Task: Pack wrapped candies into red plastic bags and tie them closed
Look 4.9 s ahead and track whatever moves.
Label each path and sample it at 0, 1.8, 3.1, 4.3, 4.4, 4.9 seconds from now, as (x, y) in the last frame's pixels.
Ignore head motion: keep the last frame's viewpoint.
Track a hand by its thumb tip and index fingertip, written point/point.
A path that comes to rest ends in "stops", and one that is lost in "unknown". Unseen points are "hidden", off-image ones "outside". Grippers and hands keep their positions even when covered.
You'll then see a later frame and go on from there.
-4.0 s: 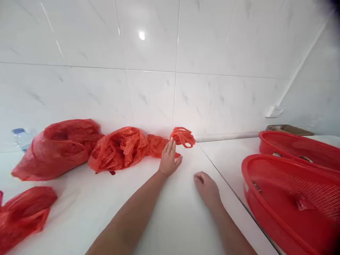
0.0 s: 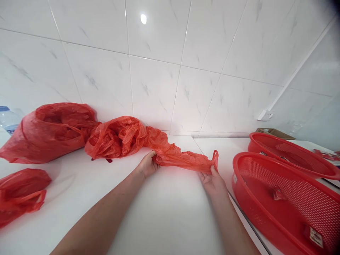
red plastic bag: (184, 159) (188, 172) (192, 174) (190, 171) (189, 173) (188, 178)
left hand: (160, 153)/(161, 151) (184, 174)/(183, 180) (179, 167)/(180, 163) (159, 149)/(158, 143) (165, 149)/(162, 141) (182, 181)/(183, 171)

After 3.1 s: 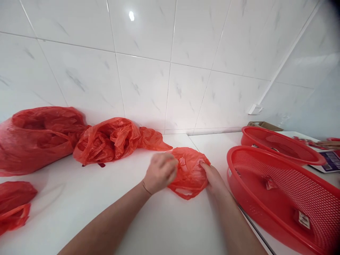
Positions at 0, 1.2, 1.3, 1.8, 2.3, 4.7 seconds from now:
red wrapped candies: (270, 183) (270, 183) (270, 183) (270, 183) (270, 183) (241, 158)
left hand: (174, 167)/(175, 163) (154, 150)/(152, 144) (159, 149)/(155, 141) (179, 180)/(179, 170) (180, 181)/(176, 177) (188, 190)/(189, 195)
right hand: (200, 162)/(198, 162) (184, 176)/(191, 182) (183, 175)/(189, 182) (193, 172)/(195, 175) (197, 169)/(197, 167) (250, 163)/(247, 162)

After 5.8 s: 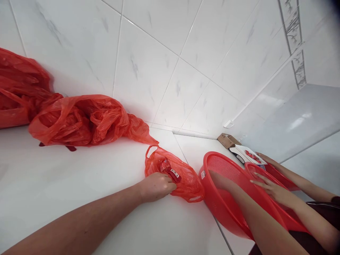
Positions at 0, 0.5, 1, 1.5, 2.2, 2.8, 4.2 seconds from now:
red plastic bag: (176, 176) (176, 176) (176, 177) (174, 178) (172, 175) (171, 178) (171, 166)
red wrapped candies: (168, 169) (168, 169) (168, 169) (168, 169) (168, 169) (168, 169) (175, 163)
gold and dark wrapped candies: hidden hidden hidden (178, 166) (176, 175) (176, 175) (170, 169)
left hand: (167, 186)/(167, 193) (168, 186)/(167, 192) (169, 185)/(168, 192) (167, 186)/(166, 193) (174, 183)/(171, 181) (155, 153)/(154, 151) (141, 141)/(147, 146)

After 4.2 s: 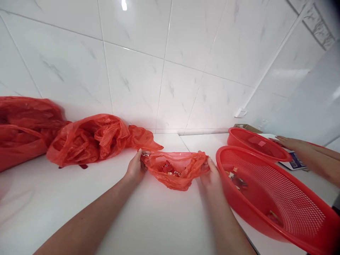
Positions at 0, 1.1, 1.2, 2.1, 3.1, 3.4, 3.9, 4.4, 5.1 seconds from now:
red plastic bag: (175, 170) (180, 175) (182, 179) (173, 183) (176, 192) (176, 192) (178, 194) (181, 187) (182, 183)
left hand: (142, 150)/(149, 153) (160, 162)/(157, 148) unknown
right hand: (209, 157)/(203, 156) (200, 160)/(202, 153) (201, 160)/(200, 160) (205, 157)/(195, 161) (181, 166)/(178, 168) (181, 169)/(178, 172) (181, 172)/(174, 165) (194, 164)/(191, 161) (184, 165)/(181, 168)

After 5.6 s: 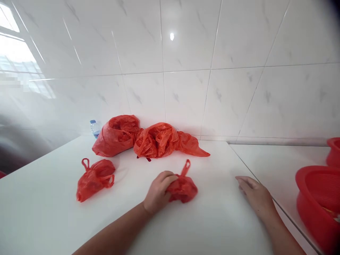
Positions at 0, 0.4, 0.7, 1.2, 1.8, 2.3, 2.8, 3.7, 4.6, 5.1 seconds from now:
red plastic bag: (182, 188) (114, 179) (124, 175) stops
red plastic bag: (189, 145) (189, 145) (189, 145) (201, 150) (221, 171) (225, 170) (220, 181) (223, 188) (222, 193) (221, 195)
left hand: (167, 188)/(178, 180) (139, 179)/(142, 168) (183, 180)/(190, 168) (208, 175)/(210, 166) (208, 184)/(210, 185) (202, 170)/(207, 164) (218, 192)/(210, 189) unknown
right hand: (239, 180)/(236, 179) (235, 181)/(231, 180) (235, 181)/(231, 180) (238, 177)/(234, 176) (225, 182)/(222, 176) (237, 181)/(234, 181) (221, 180)/(218, 180) (238, 194)/(234, 193) (220, 193)/(219, 194) (235, 179)/(232, 186)

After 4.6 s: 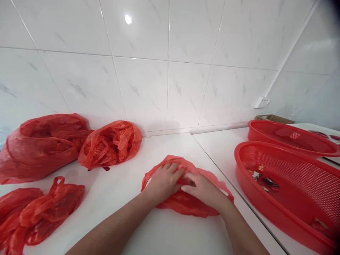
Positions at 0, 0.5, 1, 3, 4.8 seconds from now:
red plastic bag: (186, 186) (185, 189) (186, 185) (180, 186) (179, 190)
red and yellow wrapped candies: hidden hidden hidden (222, 155) (182, 183)
left hand: (181, 182)/(184, 173) (178, 197)/(179, 170) (167, 167)/(168, 157) (167, 167)/(166, 173) (169, 171)/(166, 175)
right hand: (185, 185)/(185, 186) (197, 168)/(194, 175) (196, 166)/(191, 172) (224, 161)/(213, 152) unknown

